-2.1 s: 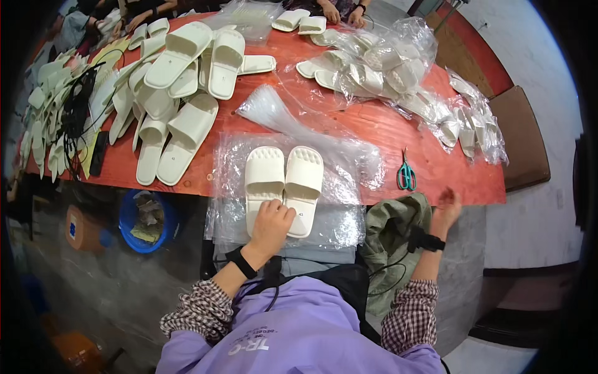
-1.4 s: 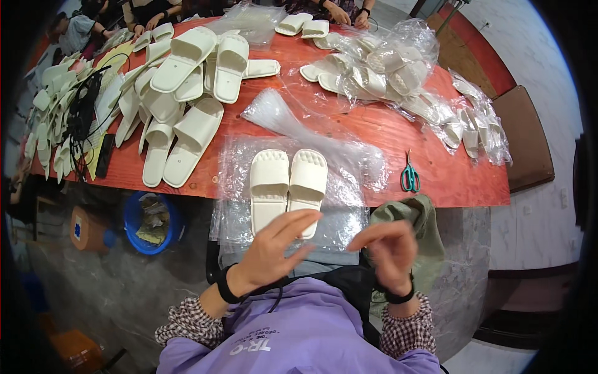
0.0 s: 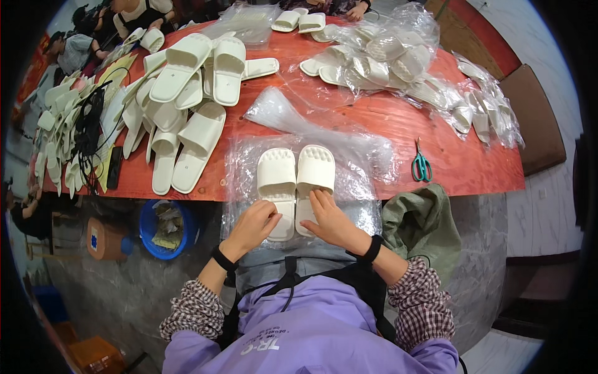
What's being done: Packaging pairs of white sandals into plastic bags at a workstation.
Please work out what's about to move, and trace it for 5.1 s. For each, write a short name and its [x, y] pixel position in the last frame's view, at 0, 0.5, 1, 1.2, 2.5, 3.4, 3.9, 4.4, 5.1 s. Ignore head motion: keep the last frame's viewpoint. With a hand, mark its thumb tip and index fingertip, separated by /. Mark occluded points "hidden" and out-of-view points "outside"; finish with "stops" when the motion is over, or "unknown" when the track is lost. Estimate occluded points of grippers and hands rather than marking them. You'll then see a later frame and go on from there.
thin clear plastic tie: hidden hidden hidden hidden [268, 151] [295, 148] stops
left hand: [279, 217]/[273, 216] [279, 207]/[273, 208] [279, 209]/[274, 210] [281, 204]/[277, 205] [298, 208]/[287, 188] [286, 150]/[289, 149] [286, 148]/[288, 151] [292, 150]/[292, 151] [291, 152]/[292, 151]
right hand: [303, 222]/[310, 192] [309, 218]/[305, 198] [314, 229]/[307, 221] [341, 171]/[337, 167] [268, 153]/[271, 149] [301, 143]/[296, 137] [302, 144]/[299, 136] [304, 145]/[302, 141] [300, 148]/[298, 147]

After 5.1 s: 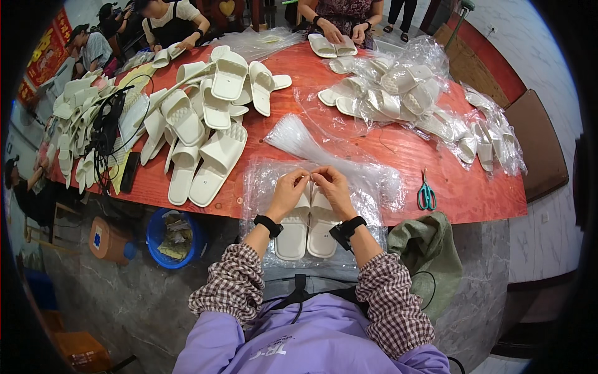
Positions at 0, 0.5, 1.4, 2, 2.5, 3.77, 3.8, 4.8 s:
pair of white sandals: [306, 215] [306, 215] [306, 215] [306, 211] [211, 135] [187, 95] stops
clear plastic bag: [336, 109] [336, 109] [336, 109] [336, 109] [336, 109] [344, 107] [343, 107] [350, 89]
left hand: [307, 177]/[308, 176] [306, 177]/[306, 178] [301, 187]/[301, 172] [320, 229]/[311, 210] [224, 150]/[217, 143] [317, 221]/[317, 195] stops
right hand: [316, 174]/[314, 173] [312, 178]/[314, 177] [345, 183]/[343, 176] [336, 230]/[347, 188] [337, 234]/[349, 190] [348, 158]/[349, 151] [350, 153]/[350, 150] [378, 61]/[372, 63]

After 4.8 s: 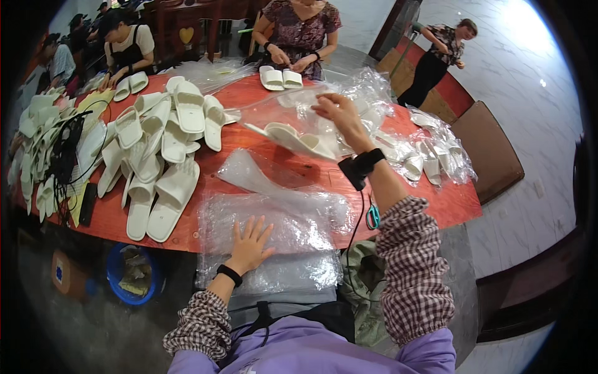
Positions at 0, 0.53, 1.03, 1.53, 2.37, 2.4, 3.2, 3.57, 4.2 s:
pair of white sandals: [297, 137] [278, 239] [277, 245] [274, 235] [278, 238] [277, 238] [274, 240] [259, 240] [205, 243]
clear plastic bag: [294, 123] [276, 245] [272, 250] [268, 237] [265, 241] stops
left hand: [271, 251]/[269, 226] [265, 260]/[264, 242] [264, 258]/[263, 243] [233, 243]/[233, 232] [197, 251]/[192, 231] [198, 248]/[197, 230] [246, 234]/[234, 209] [223, 242]/[214, 217] [170, 257]/[153, 235]
right hand: [321, 96]/[316, 97] [275, 324]/[245, 291] [322, 215]/[319, 215] [316, 203]/[318, 205] [317, 209]/[321, 198] [316, 211]/[320, 199] [298, 227]/[304, 205] [293, 238]/[302, 210] [256, 264]/[245, 232]

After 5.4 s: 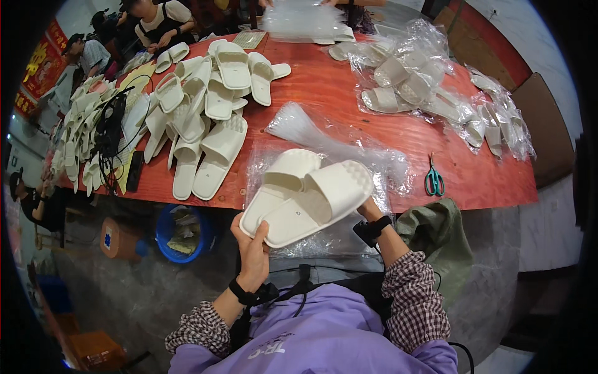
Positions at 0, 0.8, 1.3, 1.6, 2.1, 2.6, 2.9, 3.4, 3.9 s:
pair of white sandals: [304, 196] [314, 202] stops
left hand: [266, 223]/[250, 213] [277, 237]/[264, 219] [277, 241]/[268, 215] [280, 240]/[271, 213] [283, 243]/[277, 216] [284, 243]/[278, 217] [286, 242]/[280, 215] [298, 241]/[302, 219] [320, 261]/[321, 254]
right hand: [340, 170]/[337, 160] [361, 176]/[359, 166] [355, 173]/[356, 157] [422, 180]/[419, 173] [401, 182]/[403, 180] [449, 185]/[447, 185] [511, 219]/[508, 214] [438, 210]/[432, 213] [422, 244]/[425, 238]

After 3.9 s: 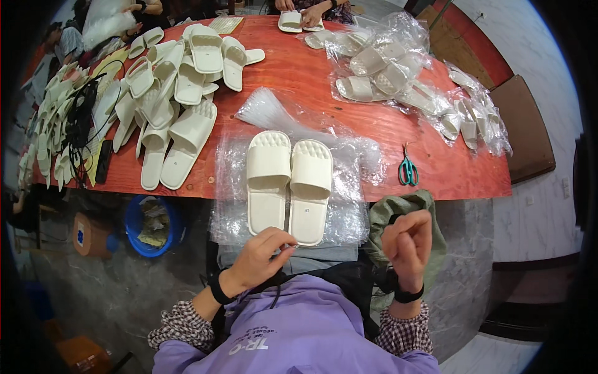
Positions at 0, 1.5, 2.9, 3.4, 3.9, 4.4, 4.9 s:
thin clear plastic tie: hidden hidden [270, 142] [264, 133] [289, 139] [291, 138] [294, 139]
left hand: [293, 251]/[293, 244] [275, 216]/[268, 216] [284, 201]/[275, 179] [285, 203]/[279, 181] [289, 144]/[290, 133] [283, 139]/[286, 139] [285, 140]/[287, 140]
right hand: [400, 233]/[403, 227] [302, 217]/[306, 195] [275, 145]/[272, 139] [265, 134]/[261, 130] [297, 143]/[289, 139] [298, 145]/[302, 132] [302, 143]/[304, 138]

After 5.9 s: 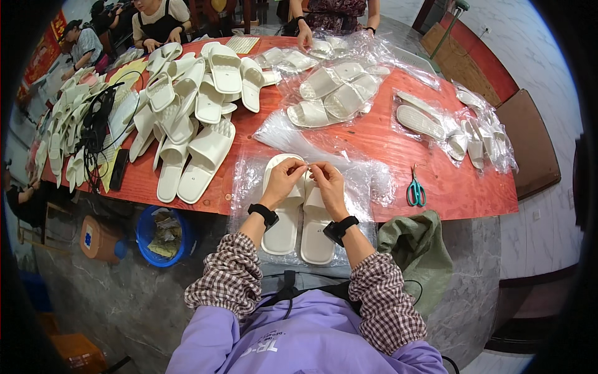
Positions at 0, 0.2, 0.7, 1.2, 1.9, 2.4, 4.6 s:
pair of white sandals: [301, 209] [301, 209] [301, 209] [300, 207] [245, 187] [208, 152] [194, 141]
bagged pair of white sandals: [331, 79] [331, 79] [331, 79] [331, 79] [331, 79] [331, 79] [354, 94]
left hand: [304, 168]/[305, 168] [306, 170]/[305, 171] [306, 172]/[306, 169] [300, 226]/[301, 210] [248, 192]/[242, 194] [209, 149]/[209, 150] [303, 225]/[308, 197]
right hand: [314, 167]/[311, 166] [314, 167]/[313, 167] [311, 169]/[313, 169] [347, 181]/[348, 167] [328, 235]/[341, 191] [326, 236]/[339, 193] [377, 84]/[373, 89]

